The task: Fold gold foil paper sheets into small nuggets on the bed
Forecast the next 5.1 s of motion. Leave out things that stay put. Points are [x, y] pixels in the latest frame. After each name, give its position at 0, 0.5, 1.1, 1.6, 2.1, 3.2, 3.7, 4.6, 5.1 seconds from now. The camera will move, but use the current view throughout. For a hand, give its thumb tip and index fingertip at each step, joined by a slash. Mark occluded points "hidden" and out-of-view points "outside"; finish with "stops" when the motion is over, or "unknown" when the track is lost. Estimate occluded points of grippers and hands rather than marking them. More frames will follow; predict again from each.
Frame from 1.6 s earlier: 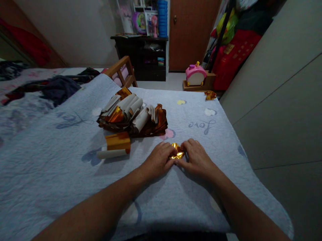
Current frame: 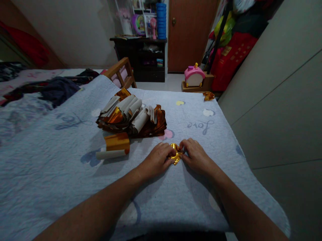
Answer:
left hand: [174, 159]/[175, 159] [174, 159]/[174, 159] [173, 159]/[174, 159] [173, 159]/[174, 156] [169, 158]/[176, 158] [173, 155]/[174, 156] [172, 154]/[174, 155] [170, 153]/[169, 154] [169, 151]/[168, 152]
right hand: [181, 153]/[180, 151] [182, 154]/[180, 153] [178, 159]/[179, 153] [181, 157]/[176, 156] [180, 159]/[172, 158] [173, 154]/[171, 157] [181, 154]/[179, 151] [180, 152]/[178, 153] [179, 149]/[177, 151]

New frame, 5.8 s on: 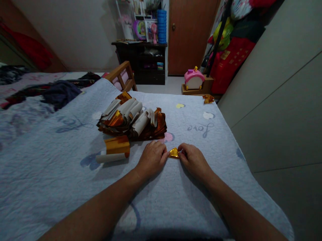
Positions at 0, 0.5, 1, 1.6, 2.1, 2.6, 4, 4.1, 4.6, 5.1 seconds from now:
left hand: [168, 152]/[165, 156] [170, 155]/[168, 154] [174, 156]/[173, 156] [175, 159]/[175, 162] [175, 155]/[174, 158] [176, 159]/[171, 163] [173, 157]/[169, 165] [172, 156]/[170, 163] [175, 156]/[177, 145] [172, 151]/[175, 147]
right hand: [180, 154]/[177, 152] [180, 154]/[177, 154] [177, 154]/[179, 158] [176, 156]/[179, 159] [177, 158]/[180, 162] [177, 159]/[179, 162] [180, 152]/[185, 157] [180, 152]/[185, 156] [180, 151]/[183, 156] [178, 155]/[182, 148]

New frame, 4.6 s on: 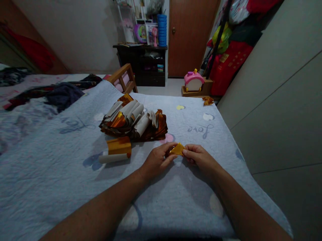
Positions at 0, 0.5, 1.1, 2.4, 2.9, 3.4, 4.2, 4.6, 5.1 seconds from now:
left hand: [176, 157]/[178, 145] [173, 151]/[176, 148] [173, 152]/[176, 150] [168, 150]/[173, 150] stops
right hand: [181, 152]/[184, 156] [179, 155]/[182, 148] [179, 157]/[181, 155] [182, 154]/[181, 155] [184, 152]/[183, 154] [184, 152]/[181, 151] [182, 151]/[182, 157] stops

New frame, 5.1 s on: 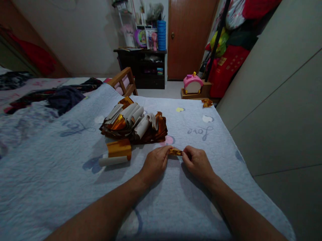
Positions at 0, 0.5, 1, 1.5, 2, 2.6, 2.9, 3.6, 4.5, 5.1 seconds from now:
right hand: [183, 153]/[184, 160] [183, 153]/[183, 159] [183, 154]/[184, 160] [185, 152]/[184, 159] [184, 153]/[184, 159] [183, 153]/[183, 157] [183, 153]/[183, 157] [184, 154]/[183, 157] [184, 151]/[184, 149] [183, 150]/[184, 150]

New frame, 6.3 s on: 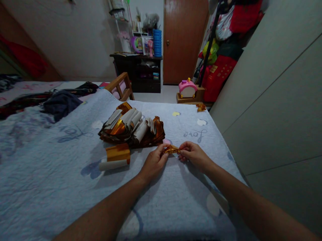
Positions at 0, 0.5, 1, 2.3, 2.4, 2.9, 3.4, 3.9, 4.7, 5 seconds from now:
gold foil paper sheet: [172, 149] [191, 131] [203, 116] [172, 149] [172, 150] [170, 152] [169, 151] [169, 155] [172, 153] [171, 152]
left hand: [167, 154]/[171, 147] [169, 155]/[169, 145] [168, 157]/[170, 148] [171, 153]/[171, 144] [172, 153]/[171, 145] [174, 156]/[172, 145] [170, 150]/[172, 150] [170, 150]/[166, 143] [172, 154]/[171, 149] [171, 154]/[170, 149]
right hand: [179, 153]/[180, 150] [197, 131]/[199, 132] [209, 113]/[211, 112] [181, 149]/[180, 150] [179, 152]/[176, 151] [172, 156]/[169, 151] [175, 155]/[172, 154] [174, 157]/[173, 160] [175, 157]/[174, 158] [173, 159]/[179, 158]

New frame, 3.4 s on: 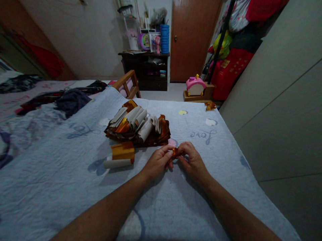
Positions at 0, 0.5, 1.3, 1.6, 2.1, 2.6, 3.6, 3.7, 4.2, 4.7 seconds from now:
left hand: [176, 151]/[178, 151] [175, 151]/[171, 144] [177, 156]/[176, 150] [177, 156]/[175, 150] [173, 155]/[176, 149] [179, 160]/[177, 146] [171, 148]/[171, 149] [171, 148]/[169, 146] [173, 155]/[172, 152] [168, 148]/[165, 146]
right hand: [181, 157]/[177, 156] [179, 160]/[179, 162] [180, 159]/[180, 160] [178, 161]/[185, 160] [185, 157]/[182, 158] [180, 161]/[182, 152] [187, 161]/[186, 154] [187, 161]/[186, 153] [185, 157]/[183, 150] [185, 153]/[185, 153]

